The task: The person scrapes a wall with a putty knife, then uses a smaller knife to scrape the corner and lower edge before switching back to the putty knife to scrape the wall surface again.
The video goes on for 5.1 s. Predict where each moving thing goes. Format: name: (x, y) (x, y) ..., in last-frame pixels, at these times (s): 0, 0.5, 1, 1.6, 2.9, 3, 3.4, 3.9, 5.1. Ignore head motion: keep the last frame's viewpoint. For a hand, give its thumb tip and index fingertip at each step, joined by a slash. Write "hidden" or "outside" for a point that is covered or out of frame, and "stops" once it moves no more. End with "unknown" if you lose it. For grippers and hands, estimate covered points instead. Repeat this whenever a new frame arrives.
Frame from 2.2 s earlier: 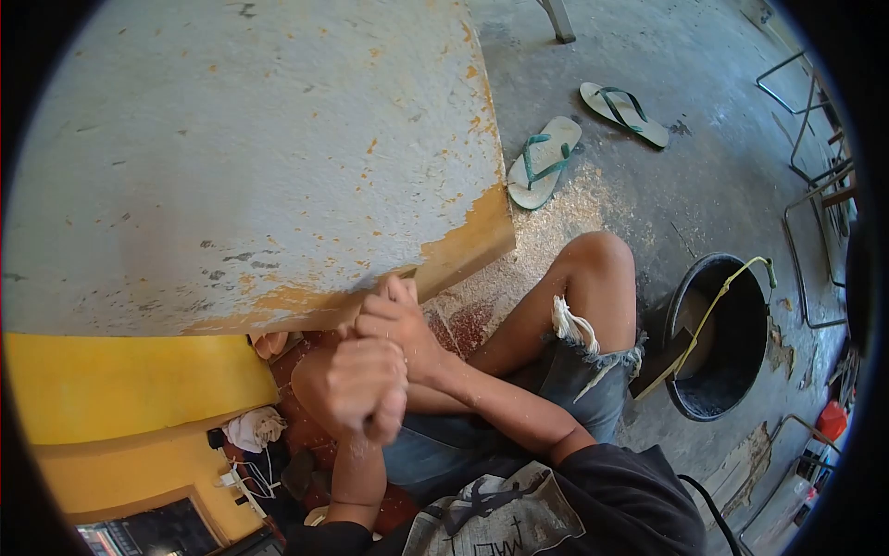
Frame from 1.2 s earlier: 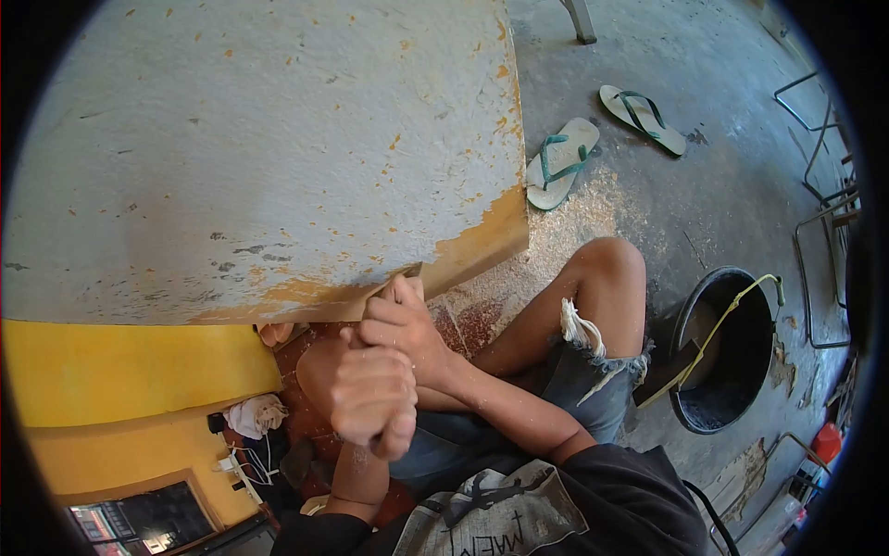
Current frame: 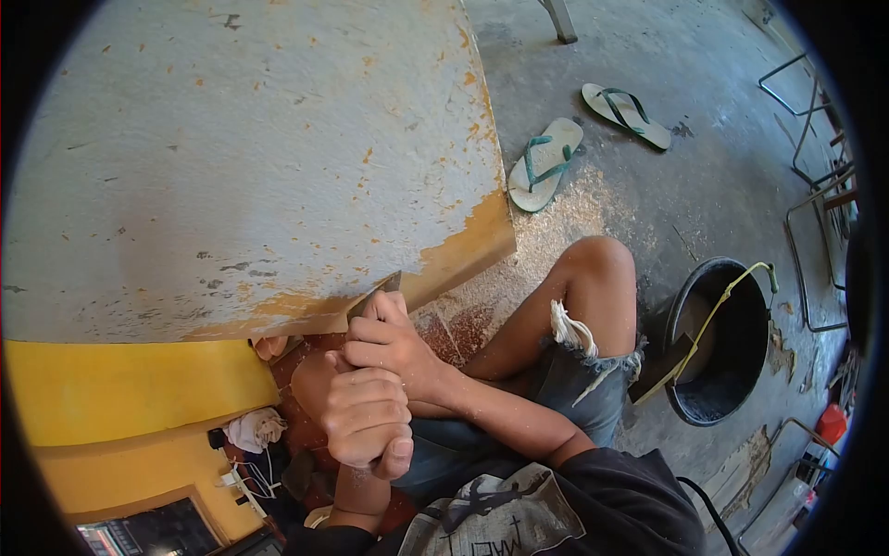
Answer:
putty knife with green and black handle: (372, 320) (375, 314) (366, 324) (368, 323) (355, 327) (362, 322) (351, 331) (366, 320) (373, 315)
left hand: (410, 443)/(400, 429) (390, 393)/(389, 396) (402, 442)/(395, 430) (392, 423)/(394, 418) (378, 457)/(375, 436) (375, 422)/(373, 412) (378, 459)/(377, 441) (373, 404)/(375, 403) (394, 400)/(390, 400)
right hand: (337, 355)/(358, 358) (343, 337)/(365, 341) (336, 355)/(365, 359) (336, 356)/(358, 358) (324, 369)/(345, 370) (328, 353)/(348, 356) (325, 373)/(333, 369) (332, 345)/(352, 352) (346, 339)/(364, 344)

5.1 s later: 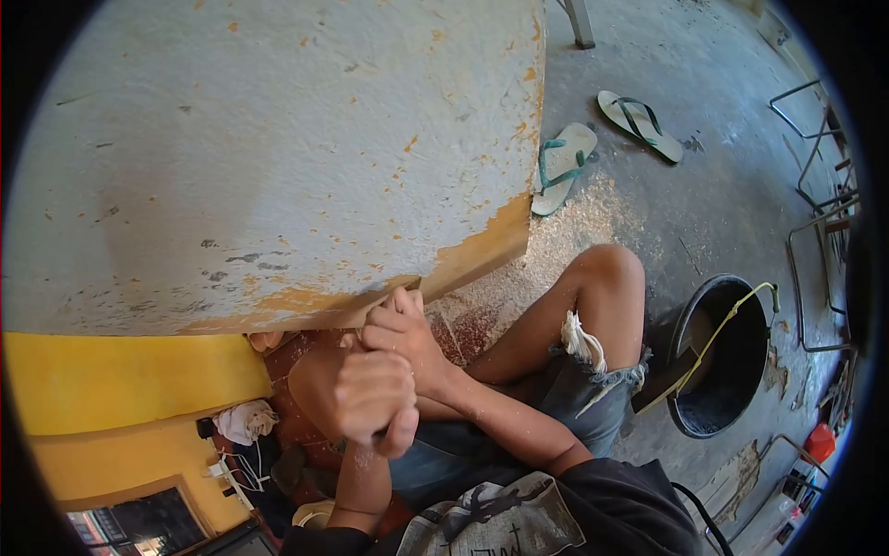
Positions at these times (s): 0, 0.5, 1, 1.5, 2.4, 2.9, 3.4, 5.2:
putty knife with green and black handle: (386, 317) (386, 312) (383, 321) (387, 319) (386, 317) (384, 314) (387, 314) (461, 374)
left hand: (414, 412)/(403, 408) (406, 395)/(401, 395) (418, 435)/(404, 425) (419, 414)/(409, 407) (410, 409)/(406, 401) (403, 406)/(397, 401) (409, 392)/(406, 394) (504, 464)/(485, 464)
right hand: (353, 339)/(372, 345) (353, 331)/(375, 338) (351, 347)/(371, 353) (353, 344)/(371, 352) (345, 341)/(372, 349) (346, 336)/(369, 343) (352, 338)/(377, 342) (485, 388)/(479, 355)

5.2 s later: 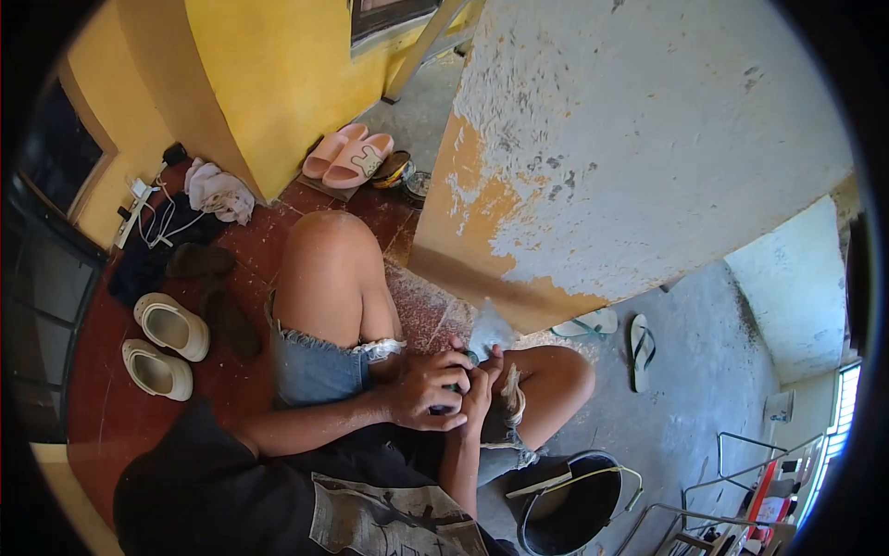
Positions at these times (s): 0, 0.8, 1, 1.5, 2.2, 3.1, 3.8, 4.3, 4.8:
putty knife with green and black handle: (483, 343) (453, 285) (459, 283) (457, 284) (464, 286) (462, 287) stops
left hand: (462, 418)/(443, 409) (458, 267)/(471, 273) (465, 264)/(475, 268) stops
right hand: (467, 369)/(488, 347) (443, 305)/(459, 288) (443, 307)/(448, 301) (444, 309)/(436, 311) (457, 307)/(446, 320) (455, 306)/(448, 318) stops

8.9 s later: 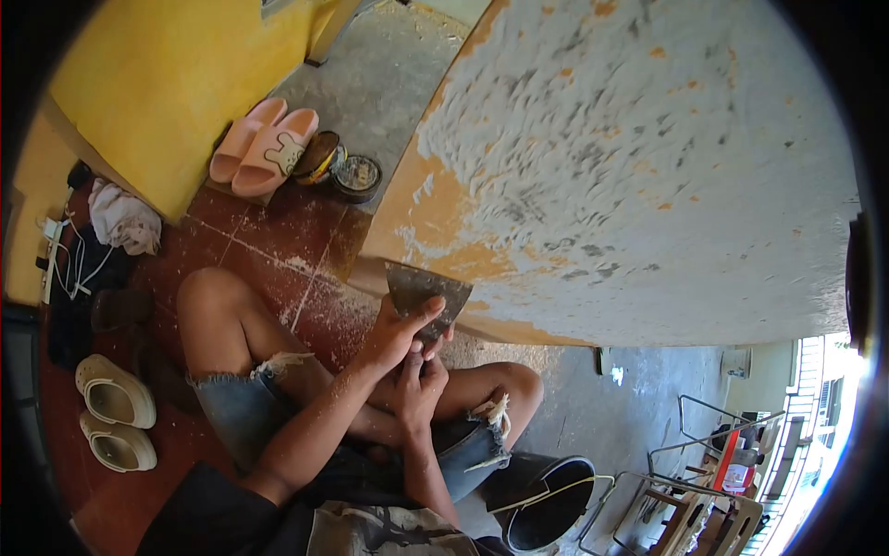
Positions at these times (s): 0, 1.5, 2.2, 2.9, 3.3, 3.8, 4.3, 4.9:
putty knife with green and black handle: (422, 314) (375, 357) (368, 328) (381, 316) (372, 311) (375, 308) (376, 307) (385, 307)
left hand: (440, 301)/(444, 311) (372, 317)/(396, 331) (367, 299)/(389, 304) (389, 295)/(398, 297) (390, 289)/(392, 288) (391, 289)/(397, 286) (392, 286)/(398, 284) (407, 286)/(413, 281)
right hand: (411, 345)/(403, 358) (365, 410)/(380, 399) (372, 367)/(359, 364) (383, 350)/(370, 359) (370, 340)/(357, 335) (365, 330)/(358, 338) (367, 327)/(362, 337) (376, 335)/(367, 343)

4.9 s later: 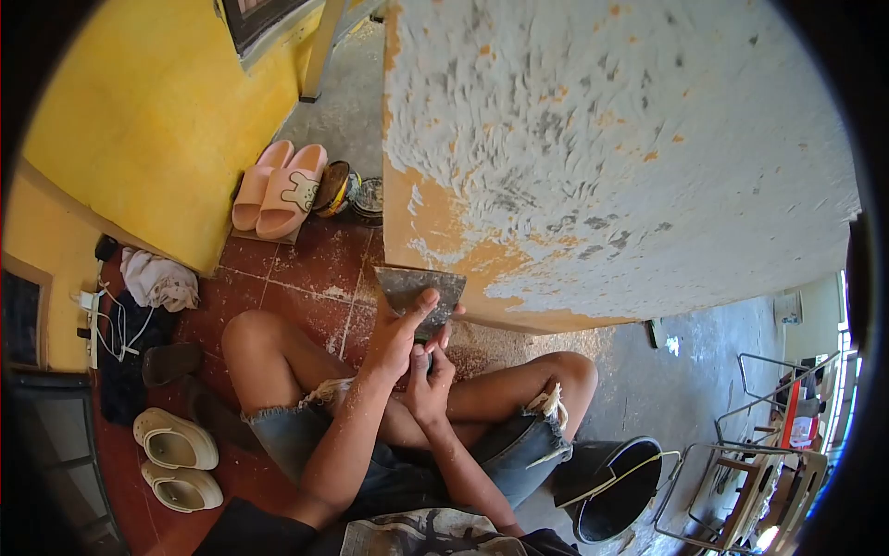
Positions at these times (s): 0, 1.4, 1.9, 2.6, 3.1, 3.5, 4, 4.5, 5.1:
putty knife with green and black handle: (420, 318) (427, 323) (424, 321) (417, 369) (427, 410) (436, 398) (418, 384) (462, 340) (452, 318)
left hand: (433, 294)/(440, 288) (443, 289)/(443, 277) (435, 291)/(442, 286) (370, 333)/(396, 326) (437, 437)/(439, 389) (453, 414)/(450, 380) (438, 412)/(411, 370) (497, 555)/(410, 488) outside/(362, 490)
right hand: (417, 347)/(410, 357) (420, 356)/(414, 363) (422, 359)/(418, 367) (424, 423)/(439, 382) (444, 400)/(410, 381) (466, 411)/(431, 355) (388, 380)/(402, 358) (358, 327)/(391, 320) (364, 326)/(391, 324)

